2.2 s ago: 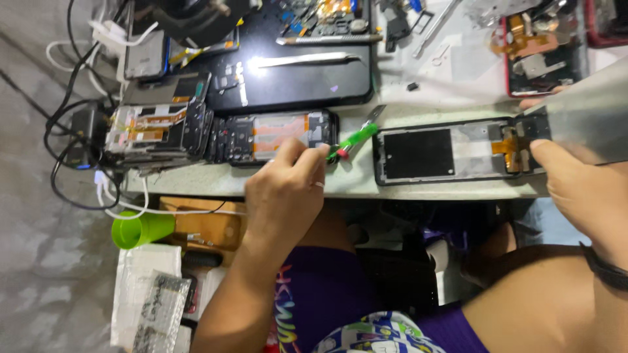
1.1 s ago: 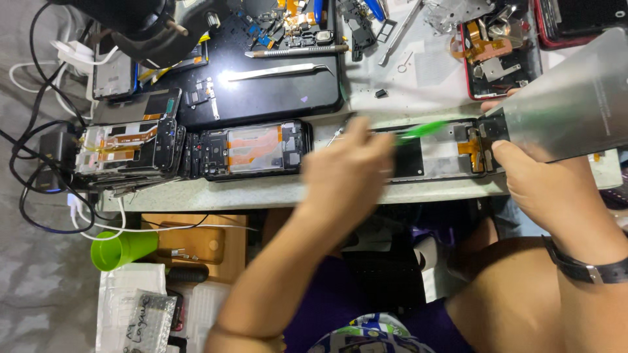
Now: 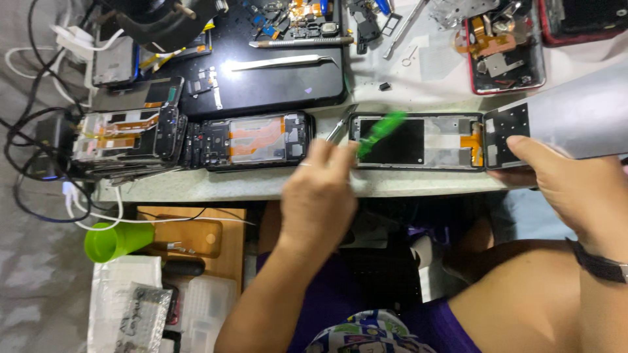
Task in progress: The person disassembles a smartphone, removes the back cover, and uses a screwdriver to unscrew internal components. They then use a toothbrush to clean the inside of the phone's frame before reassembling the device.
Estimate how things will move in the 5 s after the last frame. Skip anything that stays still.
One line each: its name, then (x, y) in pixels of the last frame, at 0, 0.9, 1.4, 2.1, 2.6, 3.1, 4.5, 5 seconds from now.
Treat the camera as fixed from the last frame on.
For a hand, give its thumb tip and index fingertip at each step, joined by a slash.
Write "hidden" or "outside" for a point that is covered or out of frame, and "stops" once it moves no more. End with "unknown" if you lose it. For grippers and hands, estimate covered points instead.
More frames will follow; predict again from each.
green toothbrush: (375, 136) (317, 111) (296, 79) (283, 75) stops
black smartphone body: (417, 141) (417, 141) (417, 141) (420, 142) (427, 144) (424, 127) (450, 99) (440, 101)
phone display panel: (561, 116) (574, 105) (464, 131) (406, 139) (411, 138) (423, 116) hidden hidden
left hand: (348, 159)/(353, 147) (290, 138)/(295, 113) (268, 84)/(282, 73) (310, 106)/(318, 98) (375, 201)/(382, 196) (430, 196)/(404, 144) (408, 159)/(433, 117) (411, 148)/(424, 118)
right hand: (513, 141)/(512, 129) (514, 134)/(533, 85) (460, 154)/(465, 96) (390, 181)/(424, 102) (404, 175)/(432, 106) (407, 152)/(441, 110) (464, 83)/(506, 23) (451, 94)/(510, 14)

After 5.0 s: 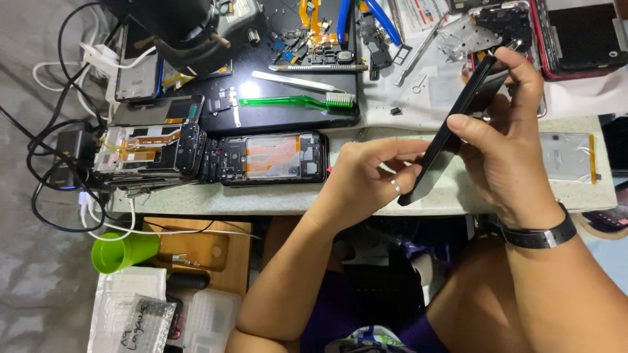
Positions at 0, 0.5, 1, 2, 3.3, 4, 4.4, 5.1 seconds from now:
black smartphone body: (448, 127) (450, 140) (457, 139) (469, 138) (510, 116) (539, 89) (493, 108) (497, 103)
left hand: (416, 168)/(429, 141) (450, 111)/(460, 91) (459, 107)/(466, 94) (463, 115)/(462, 109) (487, 139)/(479, 126) (516, 114)/(518, 101) (495, 102)/(500, 85) (487, 115)/(491, 98)
right hand: (452, 121)/(503, 55) (448, 136)/(503, 65) (445, 137)/(512, 63) (442, 145)/(522, 71) (496, 143)/(564, 71) (535, 105)/(568, 64) (517, 98)/(542, 57) (507, 109)/(547, 54)

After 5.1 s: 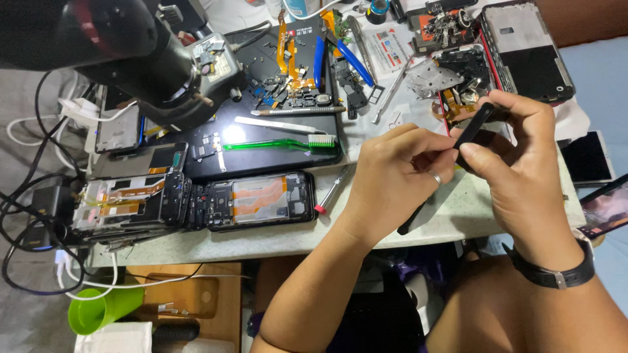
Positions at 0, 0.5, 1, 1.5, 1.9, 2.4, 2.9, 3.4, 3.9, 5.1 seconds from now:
black smartphone body: (459, 147) (487, 144) (518, 162) (516, 165) (508, 168) (508, 166) (499, 159) (487, 165) (487, 157) (475, 161)
black phone back cover: hidden hidden hidden hidden hidden hidden hidden hidden (487, 157) (475, 161)
left hand: (452, 158)/(453, 143) (461, 173)/(462, 159) (488, 195)/(493, 176) (481, 198)/(489, 179) (475, 202)/(477, 187) (465, 201)/(472, 185) (437, 209)/(440, 197) (434, 215)/(436, 185) (455, 235)/(436, 167) (470, 232)/(410, 155)
right hand: (469, 150)/(496, 101) (477, 162)/(531, 100) (497, 185)/(559, 124) (490, 191)/(551, 121) (480, 197)/(544, 126) (485, 191)/(554, 126) (484, 190)/(553, 111) (474, 191)/(551, 126) (547, 144)/(514, 83) (571, 126)/(481, 102)

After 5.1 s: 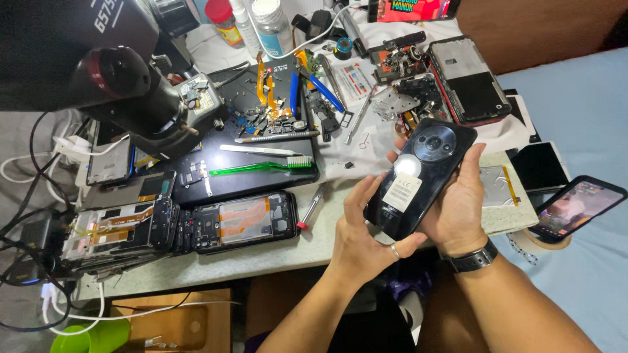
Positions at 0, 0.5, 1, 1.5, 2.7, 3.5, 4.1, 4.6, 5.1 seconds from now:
black smartphone body: (420, 178) (433, 171) (430, 171) (429, 175) (436, 164) (439, 171) (449, 171) (453, 177) (438, 197)
black phone back cover: (420, 178) (433, 171) (430, 171) (429, 174) (421, 159) (369, 174) (372, 185) stops
left hand: (424, 241)/(365, 177) (420, 214)/(408, 193) (426, 205)/(417, 188) (425, 208)/(417, 191) (408, 201)/(412, 167) (356, 190)/(339, 155) (350, 201)/(343, 165) stops
right hand: (489, 145)/(422, 130) (491, 136)/(423, 127) (481, 143)/(414, 134) (478, 152)/(411, 138) (480, 162)/(418, 146) (496, 125)/(419, 124) (505, 120)/(427, 124) (506, 124)/(430, 127) (455, 149)/(412, 150)

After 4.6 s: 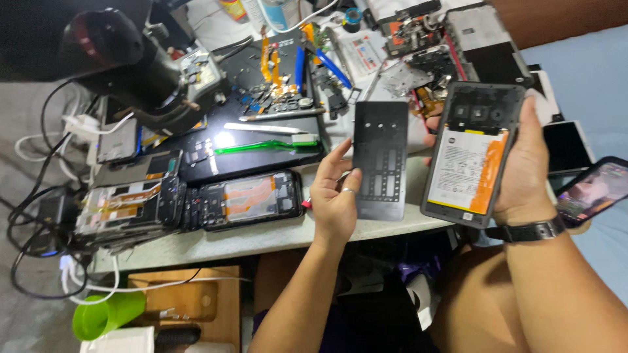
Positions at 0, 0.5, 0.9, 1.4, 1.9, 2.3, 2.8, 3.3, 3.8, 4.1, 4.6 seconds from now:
black smartphone body: (473, 154) (456, 175) (443, 171) (436, 170) (437, 175) (436, 170) (431, 162) (435, 171) (419, 160) stops
black phone back cover: (380, 160) (381, 160) (345, 171) (239, 243) (243, 200) stops
left hand: (360, 174)/(350, 141) (359, 174)/(351, 143) (320, 195)/(320, 175) (221, 269)/(212, 253) (255, 223)/(242, 206) (380, 211)/(361, 180) (375, 189)/(357, 150) (368, 195)/(359, 162) (370, 197)/(354, 149) (379, 197)/(356, 145) (382, 197)/(354, 145)
right hand: (540, 94)/(451, 98) (479, 123)/(429, 124) (441, 147)/(417, 131) (434, 145)/(406, 140) (455, 131)/(412, 124) (512, 129)/(430, 115) (487, 149)/(479, 136) (491, 168)/(484, 148) (481, 177)/(470, 130) (473, 170)/(460, 122) (480, 166)/(461, 126)

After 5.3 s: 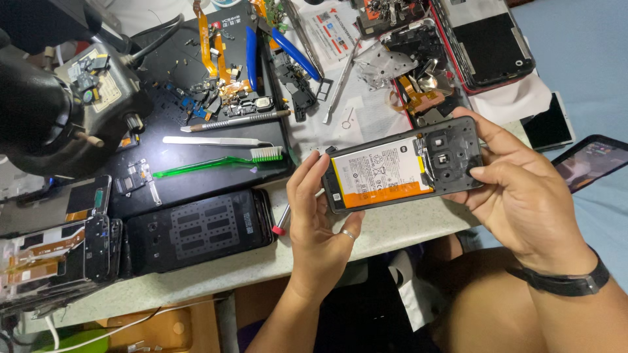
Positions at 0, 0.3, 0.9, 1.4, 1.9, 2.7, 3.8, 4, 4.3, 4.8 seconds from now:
black smartphone body: (403, 165) (403, 166) (402, 232) (394, 175) (395, 165) (400, 167) (370, 198) (371, 200) (369, 201) (361, 203)
left hand: (361, 215)/(328, 160) (362, 215)/(327, 160) (365, 238)/(343, 177) (330, 207)/(309, 180) (351, 215)/(308, 157) (361, 219)/(314, 163) (340, 245)/(289, 186) (343, 245)/(292, 186) (343, 243)/(298, 193) (325, 241)/(296, 203)
right hand: (481, 169)/(454, 118) (481, 171)/(456, 119) (389, 206)/(377, 171) (439, 172)/(446, 119) (439, 140)/(439, 107) (442, 142)/(448, 108) (394, 232)/(405, 156) (398, 233)/(401, 156) (400, 230)/(399, 158) (378, 237)/(365, 174)

